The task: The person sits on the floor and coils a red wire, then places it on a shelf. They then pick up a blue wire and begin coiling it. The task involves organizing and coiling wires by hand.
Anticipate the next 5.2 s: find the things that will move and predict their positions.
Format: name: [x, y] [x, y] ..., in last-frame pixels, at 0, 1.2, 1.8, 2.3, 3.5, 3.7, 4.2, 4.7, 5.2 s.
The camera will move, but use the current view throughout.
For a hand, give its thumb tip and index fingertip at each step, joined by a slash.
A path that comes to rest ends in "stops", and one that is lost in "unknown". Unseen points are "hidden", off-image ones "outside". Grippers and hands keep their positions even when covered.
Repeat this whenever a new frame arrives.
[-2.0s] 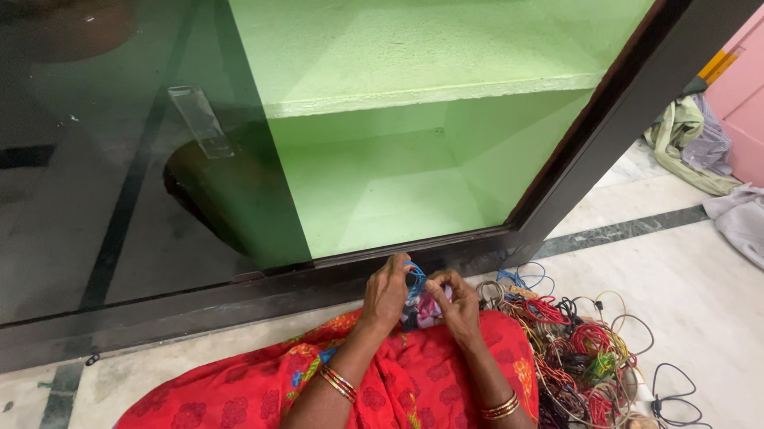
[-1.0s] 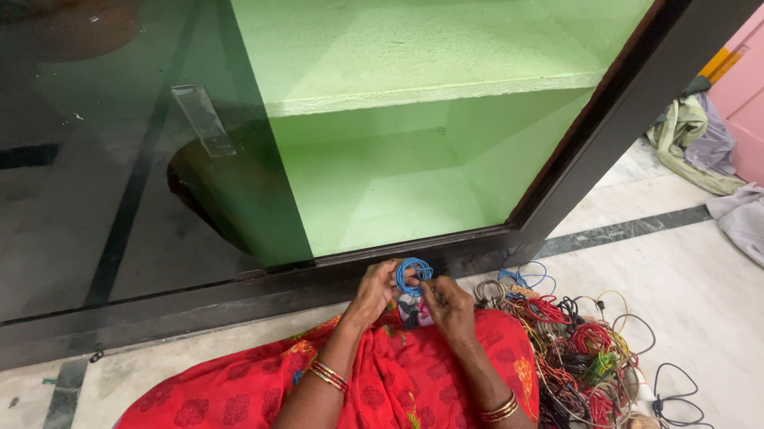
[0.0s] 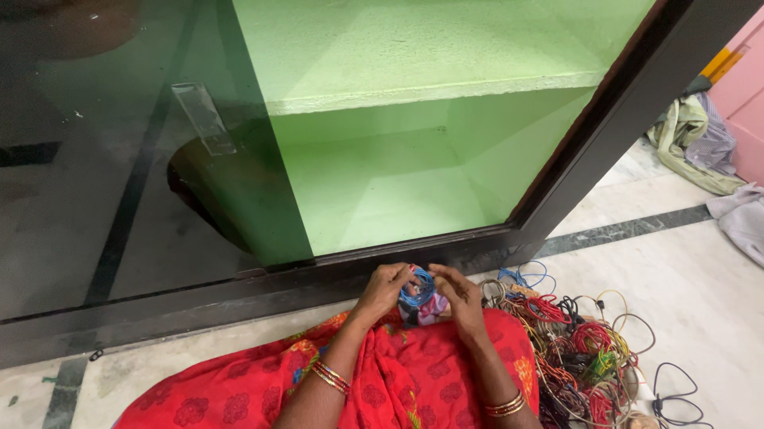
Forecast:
blue wire: [417, 287] [469, 275] [400, 292] [415, 259] [384, 263] [367, 254] [392, 273] [401, 262] [420, 280]
left hand: [414, 266]/[417, 282] [359, 247]/[362, 249] [396, 251]/[401, 256] [392, 252]/[390, 258] [364, 251]/[369, 256] [346, 244]/[356, 252] [387, 265]/[381, 259] [387, 255]/[387, 255] [388, 275]/[389, 262]
right hand: [436, 278]/[431, 266] [501, 269]/[500, 269] [416, 302]/[416, 271] [457, 242]/[432, 244] [547, 258]/[522, 250] [601, 276]/[576, 263] [723, 313]/[683, 296] outside/[729, 321] outside/[746, 343]

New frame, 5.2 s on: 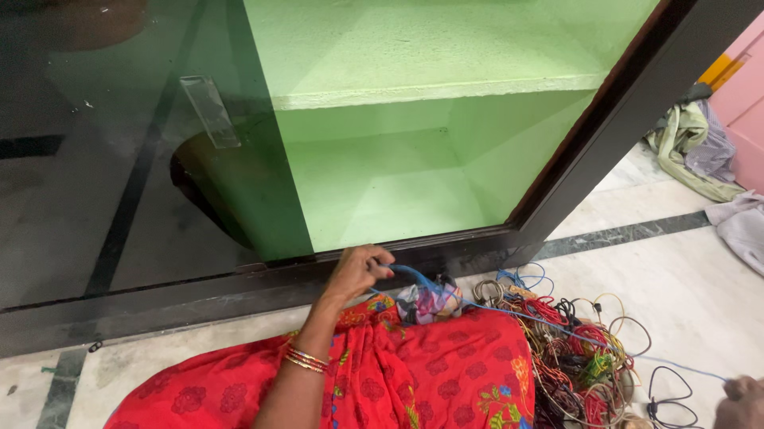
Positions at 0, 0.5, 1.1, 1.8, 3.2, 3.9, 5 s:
blue wire: [420, 279] [396, 265] [420, 290] [422, 259] [419, 258] [417, 276] [376, 274]
multicolored cloth rag: [430, 300] [430, 300] [430, 300] [430, 300] [430, 300] [430, 300] [540, 230]
left hand: [388, 273]/[389, 260] [354, 234]/[359, 234] [418, 268]/[424, 272] [363, 238]/[368, 244] [385, 254]/[376, 259] [394, 272]/[393, 277] [360, 277]/[364, 280]
right hand: outside/[743, 348] [754, 361]/[745, 354] [433, 281]/[436, 239] [483, 277]/[483, 290] [544, 289]/[541, 283] [458, 273]/[457, 287] [565, 252]/[576, 256]

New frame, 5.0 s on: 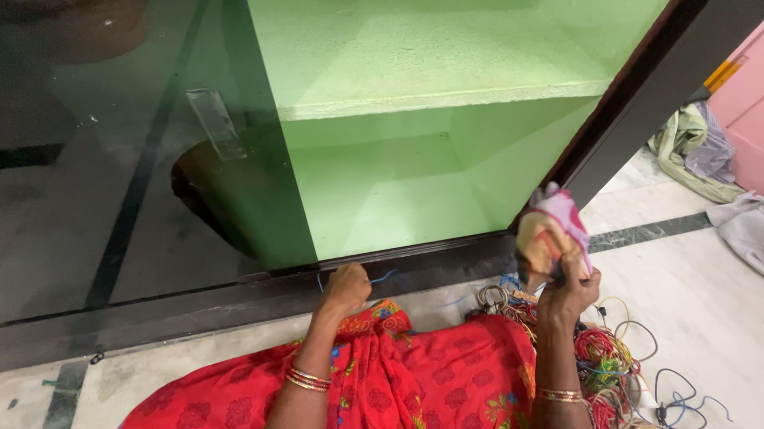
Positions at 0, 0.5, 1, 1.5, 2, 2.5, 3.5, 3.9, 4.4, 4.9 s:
blue wire: [380, 279] [395, 291] [413, 304] [414, 284] [415, 265] [398, 241] [404, 233] [411, 229] [389, 226] [421, 241]
multicolored cloth rag: [550, 236] [430, 289] [451, 289] [425, 301] [459, 299] [453, 288] [409, 320] [413, 314] [441, 303] [442, 295]
left hand: [364, 282]/[368, 285] [425, 291]/[432, 282] [408, 279]/[414, 275] [413, 283]/[417, 278] [373, 259]/[382, 257] [386, 253]/[391, 253] [383, 247]/[387, 253] [414, 261]/[421, 267] [388, 248]/[392, 254] [422, 269]/[425, 277]
right hand: [570, 255]/[580, 259] [438, 306]/[447, 275] [455, 288]/[458, 266] [433, 298]/[434, 283] [467, 293]/[469, 283] [468, 279]/[463, 275] [413, 306]/[409, 311] [420, 291]/[412, 298] [466, 284]/[454, 288] [472, 276]/[449, 282]

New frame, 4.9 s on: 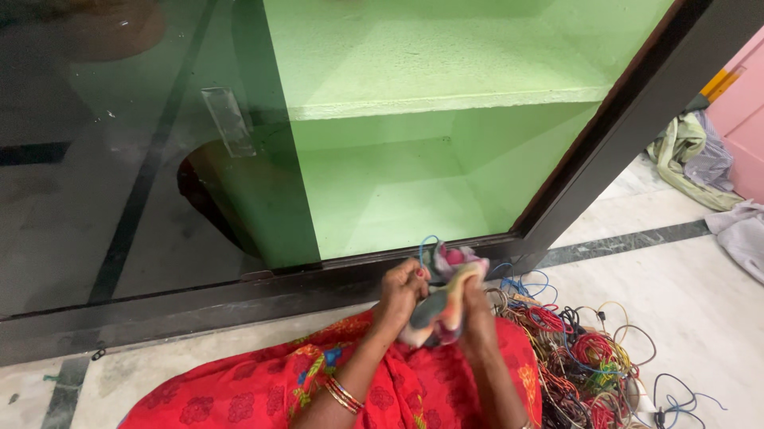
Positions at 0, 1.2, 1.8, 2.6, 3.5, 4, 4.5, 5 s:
blue wire: [424, 244] [417, 333] [406, 266] [404, 259] [410, 273] [397, 251] [346, 296] [401, 255]
multicolored cloth rag: [445, 297] [428, 287] [434, 284] [436, 282] [425, 285] [442, 283] [421, 288] [443, 282]
left hand: [424, 271]/[427, 280] [403, 268]/[411, 270] [387, 260]/[389, 252] [378, 256]/[382, 257] [398, 266]/[401, 265] [367, 250]/[370, 243] [400, 277]/[404, 278] [368, 253]/[371, 254]
right hand: [473, 280]/[450, 285] [437, 277]/[438, 265] [440, 277]/[443, 267] [442, 275]/[447, 266] [432, 282]/[434, 270] [447, 279]/[448, 269] [429, 284]/[429, 275] [450, 279]/[452, 269]

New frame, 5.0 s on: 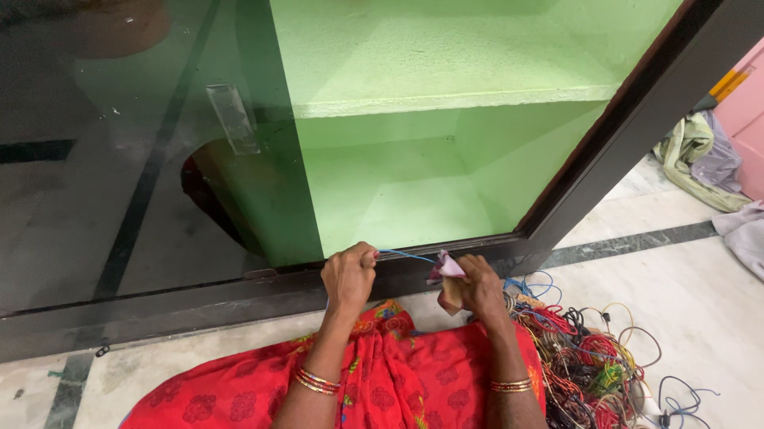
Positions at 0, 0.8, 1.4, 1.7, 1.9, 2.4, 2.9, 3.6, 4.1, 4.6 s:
blue wire: [405, 254] [328, 275] [316, 267] [322, 267] [320, 266] [400, 257] [313, 307] [402, 250] [347, 312] [403, 259]
multicolored cloth rag: [446, 281] [432, 284] [437, 284] [429, 289] [428, 292] [448, 292] [431, 287] [451, 280] [430, 281] [456, 278]
left hand: [371, 252]/[374, 253] [390, 263]/[397, 266] [401, 264]/[403, 258] [406, 279]/[411, 279] [409, 277]/[409, 277] [369, 252]/[374, 249] [409, 277]/[411, 276] [366, 247]/[369, 244] [407, 273]/[412, 274] [375, 252]/[379, 245]
right hand: [454, 278]/[456, 268] [438, 281]/[440, 272] [447, 283]/[444, 268] [435, 286]/[434, 277] [429, 290]/[432, 280] [449, 282]/[453, 274] [438, 287]/[438, 273] [456, 281]/[456, 267] [439, 283]/[437, 273] [461, 281]/[461, 265]

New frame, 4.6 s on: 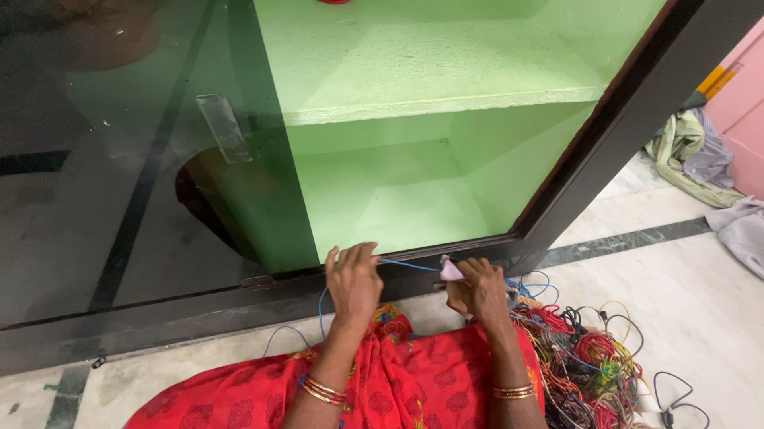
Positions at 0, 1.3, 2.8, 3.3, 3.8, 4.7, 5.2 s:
blue wire: [400, 263] [316, 284] [303, 259] [298, 293] [299, 293] [303, 326] [305, 327]
multicolored cloth rag: [452, 281] [427, 284] [447, 283] [428, 284] [440, 282] [438, 285] [444, 288]
left hand: [371, 257]/[375, 251] [403, 281]/[409, 278] [368, 258]/[374, 257] [407, 287]/[412, 282] [389, 268]/[399, 264] [397, 271]/[409, 271] [399, 260]/[405, 260]
right hand: [458, 284]/[458, 269] [438, 288]/[434, 277] [451, 291]/[456, 274] [438, 288]/[435, 276] [447, 287]/[451, 272] [444, 290]/[447, 280] [452, 302]/[452, 270]

